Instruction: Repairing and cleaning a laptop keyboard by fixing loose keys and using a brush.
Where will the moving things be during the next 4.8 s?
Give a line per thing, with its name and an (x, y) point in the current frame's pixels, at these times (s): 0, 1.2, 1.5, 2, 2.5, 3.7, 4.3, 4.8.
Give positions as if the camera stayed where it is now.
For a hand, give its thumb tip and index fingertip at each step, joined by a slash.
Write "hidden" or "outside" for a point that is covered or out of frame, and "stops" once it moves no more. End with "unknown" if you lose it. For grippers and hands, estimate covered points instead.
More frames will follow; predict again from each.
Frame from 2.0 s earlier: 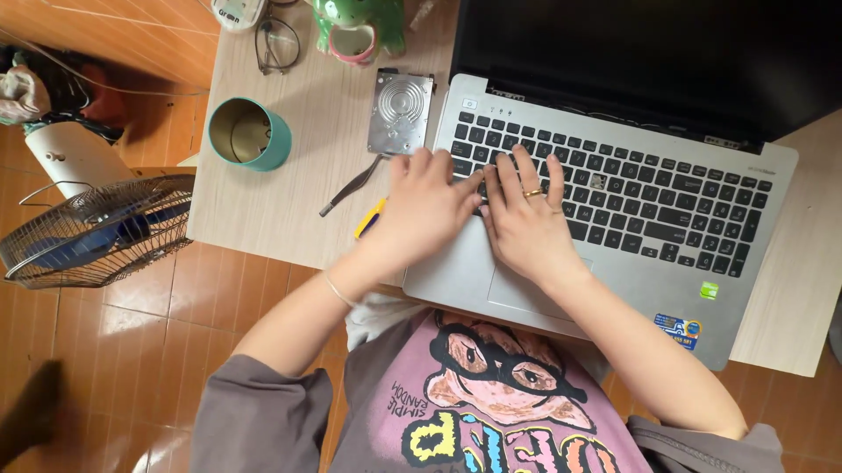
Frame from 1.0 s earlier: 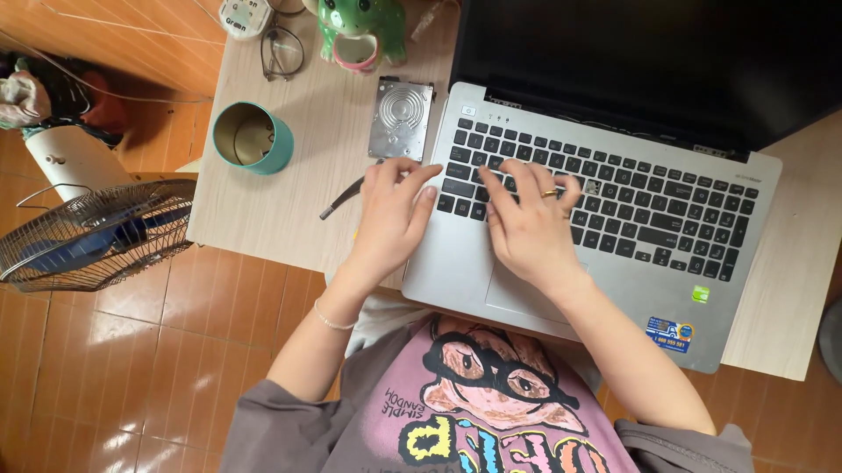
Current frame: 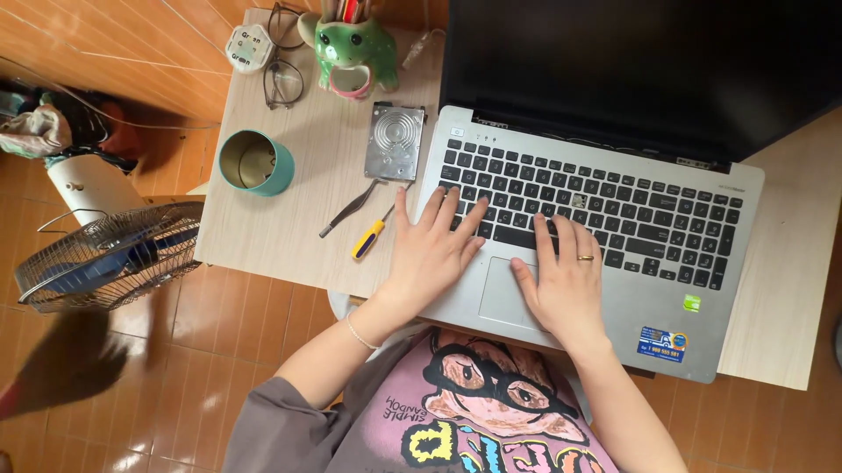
red-handled makeup brush: hidden outside outside outside (558, 313) (688, 256) (609, 349) (594, 325)
left hand: (480, 240)/(481, 193) (333, 43)/(322, 50) outside outside (545, 277)/(585, 259) (669, 268)/(670, 259) (609, 346)/(605, 333) (588, 347)/(594, 328)
right hand: (513, 261)/(541, 219) (555, 283)/(559, 254) (566, 285)/(572, 259) (580, 281)/(585, 257) (520, 334)/(504, 341) (678, 355)/(665, 347) (679, 339)/(661, 334) (661, 323)/(644, 325)

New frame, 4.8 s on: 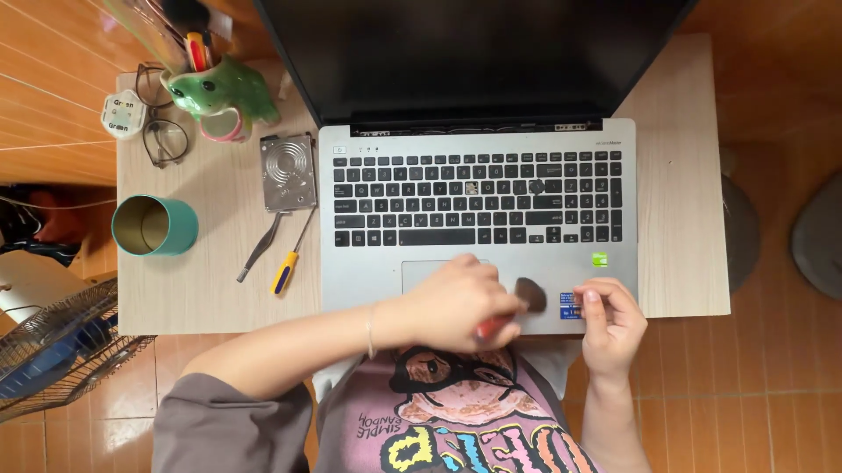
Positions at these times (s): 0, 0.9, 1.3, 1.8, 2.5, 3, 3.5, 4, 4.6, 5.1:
red-handled makeup brush: (509, 311) (461, 287) (455, 196) (351, 198) (344, 220) (248, 243) (395, 244) (573, 288) (542, 326) (147, 299)
left hand: (511, 333)/(515, 312) (456, 311)/(461, 291) (453, 213)/(466, 190) (375, 205)/(377, 198) (364, 231)/(370, 224) (276, 244)/(273, 244) (399, 256)/(402, 249) (577, 306)/(581, 295) (548, 348)/(553, 325) (178, 300)/(163, 288)
right hand: (590, 289)/(577, 293) (516, 241)/(540, 188) (507, 223)/(526, 170) (473, 232)/(491, 170) (466, 236)/(490, 167) (464, 242)/(493, 166) (556, 272)/(595, 205) (623, 250)/(643, 210) (627, 229)/(626, 192) (558, 238)/(560, 208)

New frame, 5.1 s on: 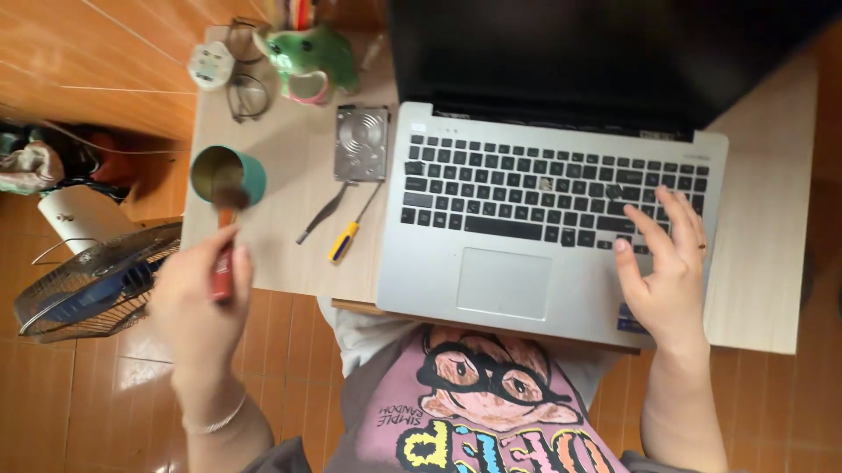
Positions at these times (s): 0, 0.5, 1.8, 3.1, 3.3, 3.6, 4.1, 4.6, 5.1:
red-handled makeup brush: (225, 243) (229, 112) outside outside stops
left hand: (244, 248)/(232, 234) (289, 193)/(269, 142) outside (395, 179)/(398, 163) (485, 233)/(493, 210) (558, 225)/(582, 192) (554, 209)/(580, 178) (563, 208)/(562, 189) (572, 215)/(578, 194)
right hand: (625, 242)/(632, 212) (626, 254)/(635, 228) (625, 241)/(628, 220) (605, 190)/(613, 179) (605, 193)/(609, 184) (602, 228)/(611, 187) (610, 240)/(602, 193) (604, 238)/(611, 190) (598, 236)/(596, 201)

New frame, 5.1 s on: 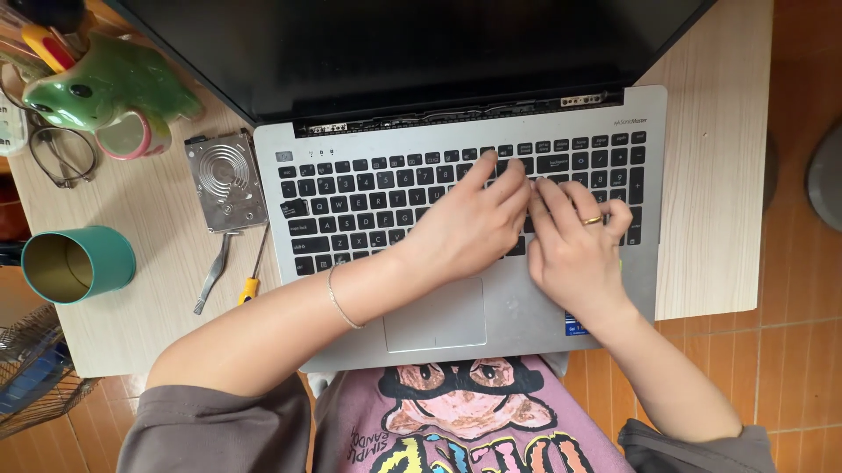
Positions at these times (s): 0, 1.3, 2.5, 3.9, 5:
small black keycap: hidden (518, 186) (522, 166) hidden hidden
left hand: (506, 222)/(509, 193) (352, 274)/(378, 238) (360, 301)/(379, 274) (345, 297)/(359, 270) (314, 238)/(298, 204)
right hand: (541, 232)/(532, 195) (545, 229)/(517, 188) (533, 212)/(526, 168) (493, 186)/(492, 161) (335, 234)/(317, 191)

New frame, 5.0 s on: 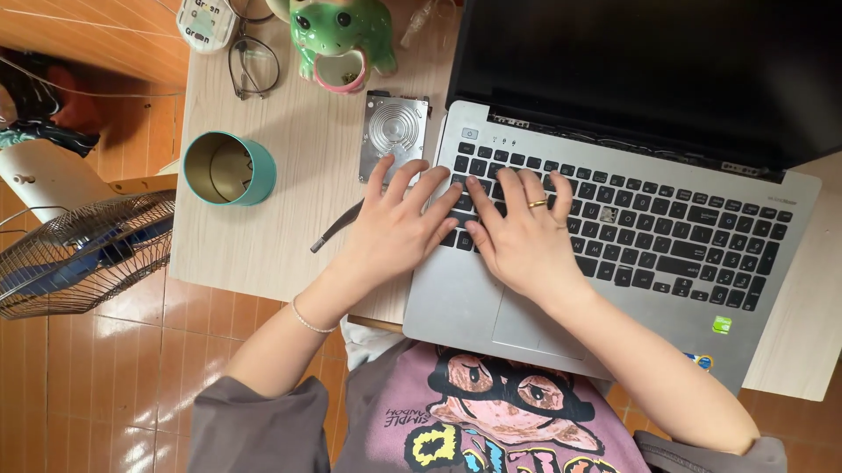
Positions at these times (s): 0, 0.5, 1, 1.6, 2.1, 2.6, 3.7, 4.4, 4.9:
yellow-handled screwdriver: (381, 233) (381, 233) (381, 233) (381, 233) (381, 233) (381, 233) (382, 230) (395, 246) (422, 215)
wide black keycap: (459, 181) (464, 183) (463, 188) (462, 194) (462, 188) (456, 185) (499, 178) (511, 184) (521, 184)
left hand: (453, 221)/(456, 186) (447, 220)/(455, 186) (467, 223)/(452, 196) (405, 223)/(414, 205) (395, 227)/(408, 211) (401, 225)/(413, 211) (382, 261)/(381, 236) (397, 257)/(398, 232) (422, 219)/(428, 213)
right hand: (471, 224)/(473, 181) (471, 234)/(479, 187) (481, 241)/(483, 193) (464, 197)/(467, 189) (465, 190)/(469, 186) (479, 212)/(462, 193) (481, 173)/(488, 174) (522, 180)/(515, 188) (533, 180)/(525, 201)

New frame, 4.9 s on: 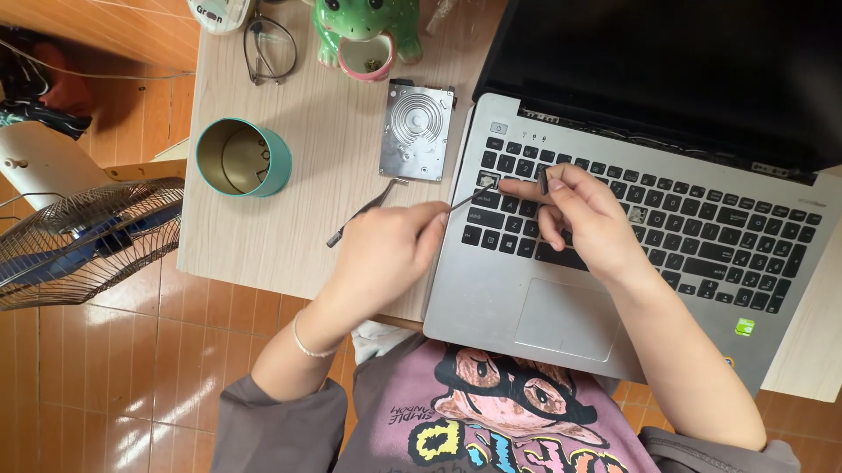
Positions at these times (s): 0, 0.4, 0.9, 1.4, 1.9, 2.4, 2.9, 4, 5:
yellow-handled screwdriver: (443, 213) (430, 200) (427, 199) (413, 210) (171, 226) (344, 235) (382, 240) (382, 240) hidden
wide black keycap: (543, 181) (537, 178) (542, 180) (537, 188) (521, 197) (527, 212) (512, 269) (515, 223) (489, 172)
left hand: (442, 217)/(446, 210) (425, 198)/(434, 198) (427, 194)/(441, 195) (407, 205)/(425, 206) (188, 203)/(193, 192) (345, 254)/(350, 229) (483, 288)/(486, 253) (497, 232)/(513, 200) (483, 166)/(480, 167)
right hand: (555, 177)/(545, 198) (548, 176)/(538, 197) (551, 183)/(538, 194) (545, 189)/(533, 207) (531, 194)/(521, 199) (530, 207)/(527, 205) (518, 264)/(507, 269) (526, 232)/(526, 219) (534, 204)/(513, 178)

